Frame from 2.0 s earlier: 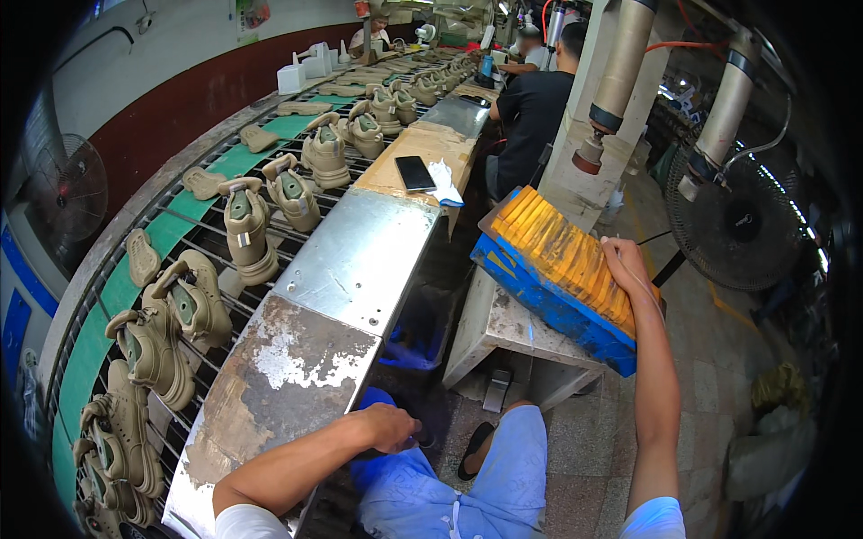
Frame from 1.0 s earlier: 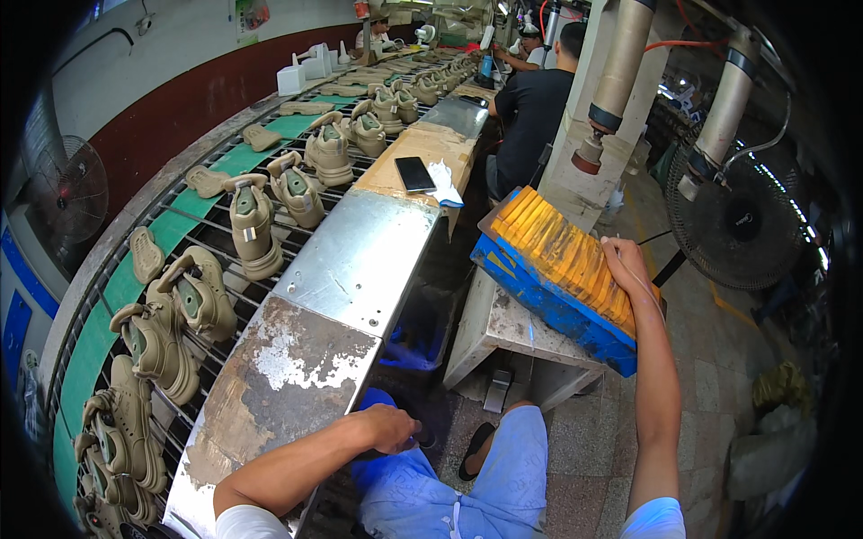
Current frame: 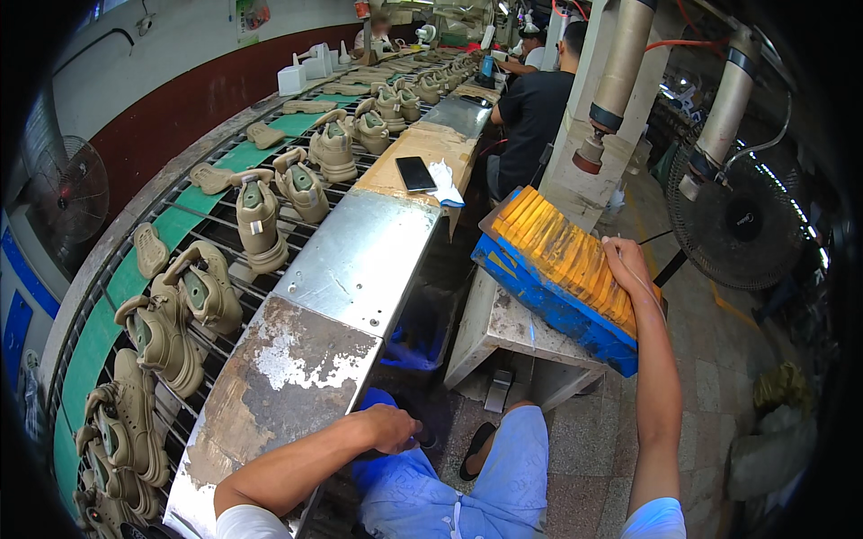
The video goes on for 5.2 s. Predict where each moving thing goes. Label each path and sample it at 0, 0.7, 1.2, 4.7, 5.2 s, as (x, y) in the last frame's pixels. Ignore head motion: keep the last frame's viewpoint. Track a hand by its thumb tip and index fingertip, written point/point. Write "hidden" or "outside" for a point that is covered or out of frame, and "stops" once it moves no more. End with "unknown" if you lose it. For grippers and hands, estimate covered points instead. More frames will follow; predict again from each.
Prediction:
tan shoe upper on a last, with dial: (131, 416) (131, 416) (131, 416) (131, 416) (158, 363)
left hand: (415, 448)/(416, 432) (417, 448)/(414, 433) (416, 447)/(414, 432) (446, 397)/(452, 386) (147, 383)/(131, 395)

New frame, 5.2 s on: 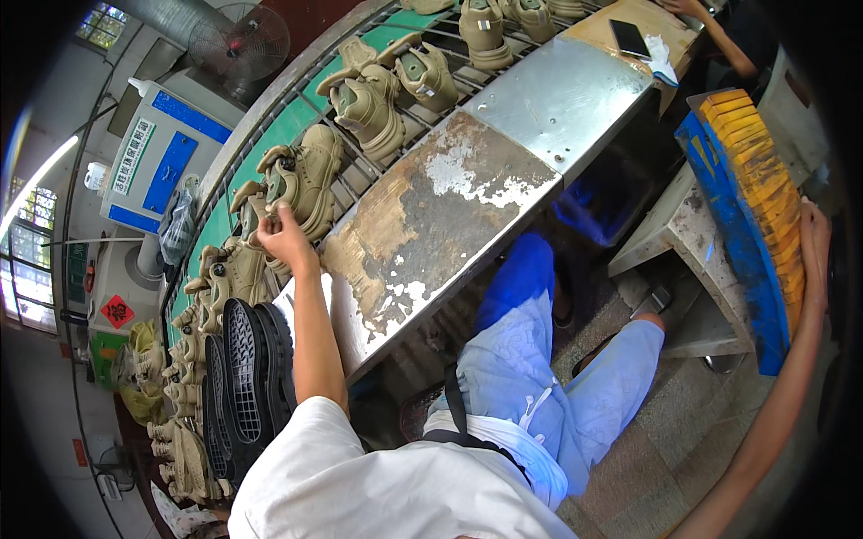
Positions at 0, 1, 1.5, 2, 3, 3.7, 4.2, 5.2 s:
tan shoe upper on a last, with dial: (299, 179) (397, 249) (607, 214) (794, 178) (792, 171) (791, 175) (774, 269) (786, 276)
tan rubber sole: (325, 195) (408, 288) (578, 258) (766, 199) (767, 200) (771, 203) (750, 287) (755, 291)
blue-tipped marking pen with tube: hidden (531, 253) (725, 272) hidden hidden hidden (759, 369) (765, 433)
yellow and blue swivel platform: (746, 222) (746, 222) (746, 222) (746, 222) (746, 222) (746, 222) (746, 222) (733, 267)
left hand: (285, 197)/(267, 210) (372, 292)/(344, 271) (475, 125)/(493, 122) (726, 61)/(730, 77) (712, 138)/(731, 83) (712, 132)/(724, 86) (720, 310)/(752, 265) (710, 399)/(743, 380)
right hand: (808, 203)/(811, 198) (490, 316)/(510, 235) (627, 309)/(690, 251) (789, 262)/(818, 251) (807, 262)/(820, 243) unknown

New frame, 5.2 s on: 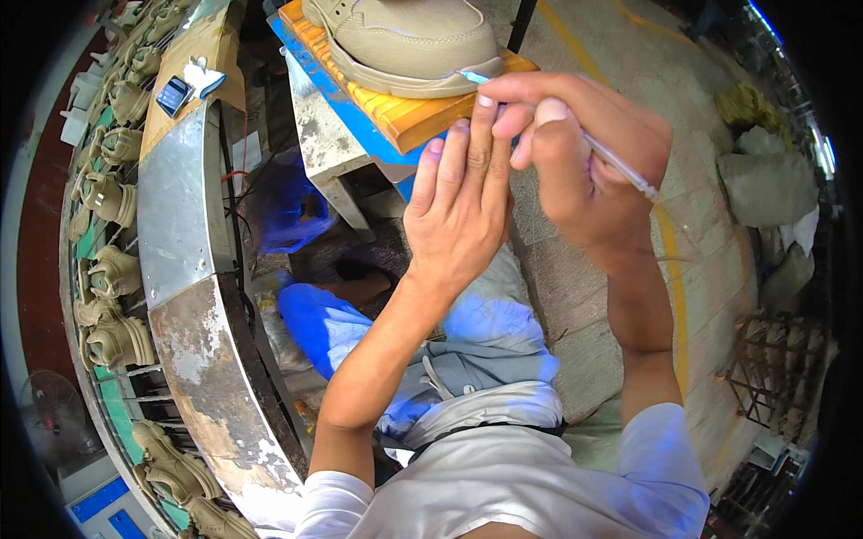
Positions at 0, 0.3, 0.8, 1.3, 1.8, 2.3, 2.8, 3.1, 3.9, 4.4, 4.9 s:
tan shoe upper on a last, with dial: (405, 32) (387, 50) (317, 75) (313, 27) (334, 4) (326, 13) outside outside (353, 21) (325, 10) (316, 5)
tan rubber sole: (402, 82) (376, 100) (326, 122) (319, 53) (341, 44) (352, 79) (372, 35) (369, 40) (352, 70) (356, 58) (310, 62)
blue-tipped marking pen with tube: (553, 121) (536, 121) (402, 161) (341, 71) (446, 44) (421, 69) (390, 58) (448, 45) (571, 69) (442, 63) (444, 5)
yellow and blue swivel platform: (391, 94) (385, 120) (342, 131) (346, 90) (357, 83) (353, 103) (376, 80) (373, 86) (353, 95) (366, 74) (335, 83)
left hand: (500, 179)/(494, 131) (439, 181)/(447, 128) (309, 195)/(310, 159) (233, 119)/(204, 110) (278, 113)/(203, 88) (299, 188)/(304, 176) (226, 139)/(222, 124) (210, 138)/(222, 119) (205, 105)/(213, 94) (307, 197)/(295, 179) outside
right hand: (533, 110)/(505, 96) (547, 100)/(480, 92) (393, 146)/(364, 135) (327, 69)/(309, 61) (436, 40)/(420, 23) (412, 64)/(382, 60) (376, 52)/(356, 40) (431, 39)/(418, 23) (562, 56)/(545, 44) (406, 91)/(403, 58) (363, 68)/(412, 7)

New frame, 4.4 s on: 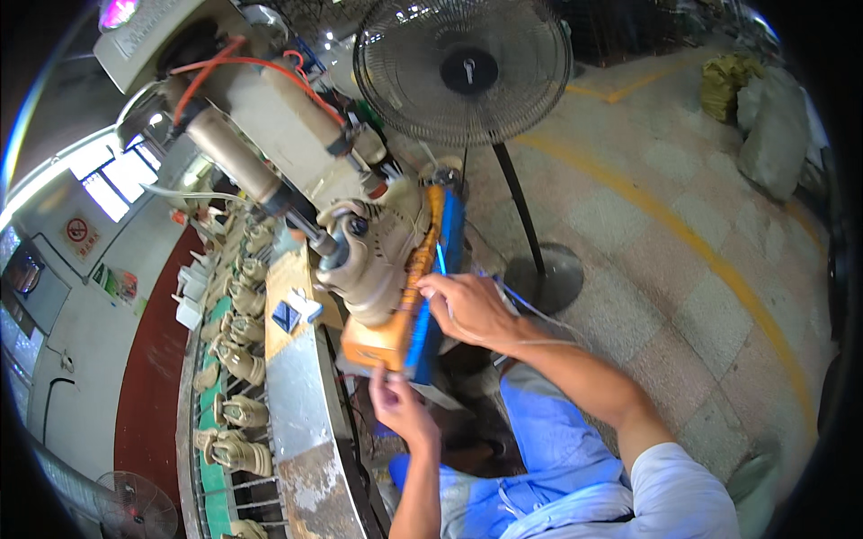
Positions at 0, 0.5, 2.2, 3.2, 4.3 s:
tan shoe upper on a last, with dial: (371, 253) (363, 256) (243, 495) (243, 507) (243, 507)
tan rubber sole: (402, 280) (379, 285) (388, 272) (187, 448) (203, 462)
tan shoe upper on a last, with dial: (245, 531) (245, 531) (245, 531) (245, 531) outside
blue-tipped marking pen with tube: (444, 274) (438, 228) (437, 230) (388, 319) (382, 398)
yellow and blue swivel platform: (411, 290) (392, 298) stops
left hand: (390, 376)/(381, 365) (320, 228)/(332, 235) (255, 502)/(247, 516) (185, 474)/(196, 484) outside
right hand: (427, 300)/(421, 278) (404, 288)/(422, 234) (411, 293)/(415, 245) (399, 360)/(378, 343) (391, 428)/(371, 424)

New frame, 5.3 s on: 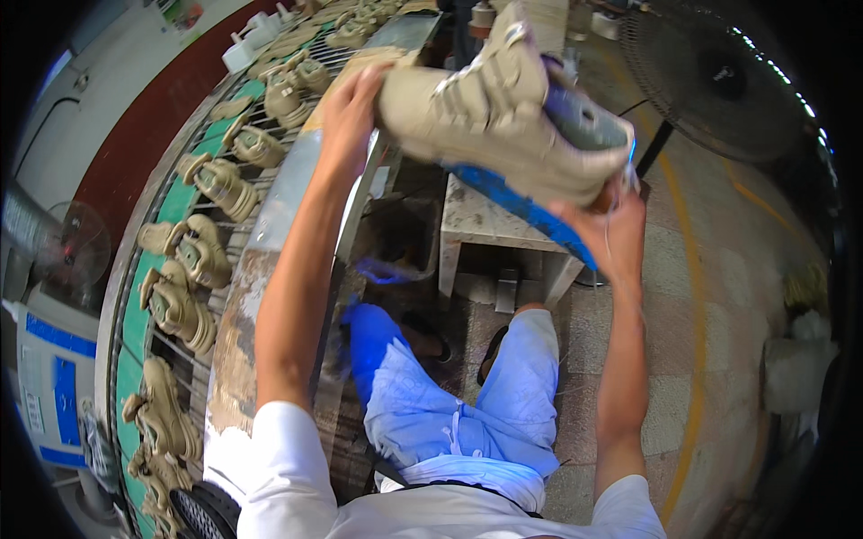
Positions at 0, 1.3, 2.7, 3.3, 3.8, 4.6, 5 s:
tan shoe upper on a last, with dial: (502, 119) (524, 104) (557, 179) (513, 179) (468, 143) (504, 103) (508, 135)
tan rubber sole: (485, 172) (513, 144) (539, 209) (493, 219) (467, 173) (496, 145) (497, 190)
blue-tipped marking pen with tube: (630, 168) hidden (621, 282) (578, 284) (505, 211) (585, 204) (538, 218)
yellow and blue swivel platform: (526, 199) (526, 199) (523, 218) (494, 232) (495, 203) (491, 185) (494, 210)
left hand: (371, 67)/(393, 65) (437, 118)/(437, 80) (579, 310)/(590, 273) (489, 280)/(509, 250) (381, 202)/(385, 169) (415, 149)/(382, 103) (421, 250)/(428, 239)
right hand: (550, 206)/(580, 149) (596, 146)/(603, 119) (609, 274)/(601, 257) (583, 276)/(561, 253) (491, 200)/(485, 189) (581, 198)/(574, 181) (530, 215)/(519, 198)

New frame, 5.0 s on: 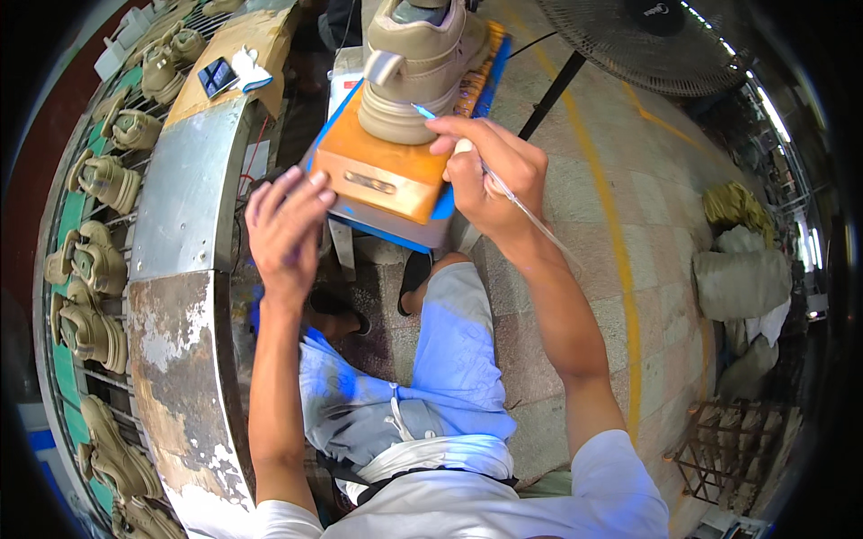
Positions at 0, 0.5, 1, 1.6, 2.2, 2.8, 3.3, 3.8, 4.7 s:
tan shoe upper on a last, with dial: (418, 65) (437, 49) (435, 53) (418, 61) (406, 44) (409, 42) (175, 141) (164, 431) (92, 353)
tan rubber sole: (407, 127) (435, 89) (435, 93) (414, 106) (417, 93) (402, 92) (387, 74) (418, 70) (324, 158)
tan shoe on a last: (119, 451) (119, 451) (119, 451) (119, 451) (119, 451) (119, 451) (119, 451) (88, 423) (87, 443)
blue-tipped marking pen with tube: (465, 148) (463, 114) (523, 124) (575, 171) (513, 163) (521, 79) (515, 80) (501, 80) (463, 83)
yellow and blue swivel platform: (405, 151) (424, 132) (417, 132) (403, 141) (420, 122) (401, 131) stops
left hand: (322, 208)/(328, 193) (276, 128)/(276, 116) (264, 108)/(280, 98) (270, 81)/(279, 77) (297, 189)/(289, 168) outside/(374, 13) (80, 152)/(92, 115) (134, 469)/(129, 445) (121, 362)/(93, 383)
right hand: (455, 145)/(439, 126) (453, 109)/(439, 95) (512, 114)/(503, 99) (571, 160)/(558, 147) (496, 167)/(482, 136) (435, 122)/(493, 71) (432, 125)/(473, 75) (489, 109)/(509, 80) (442, 186)/(445, 87)

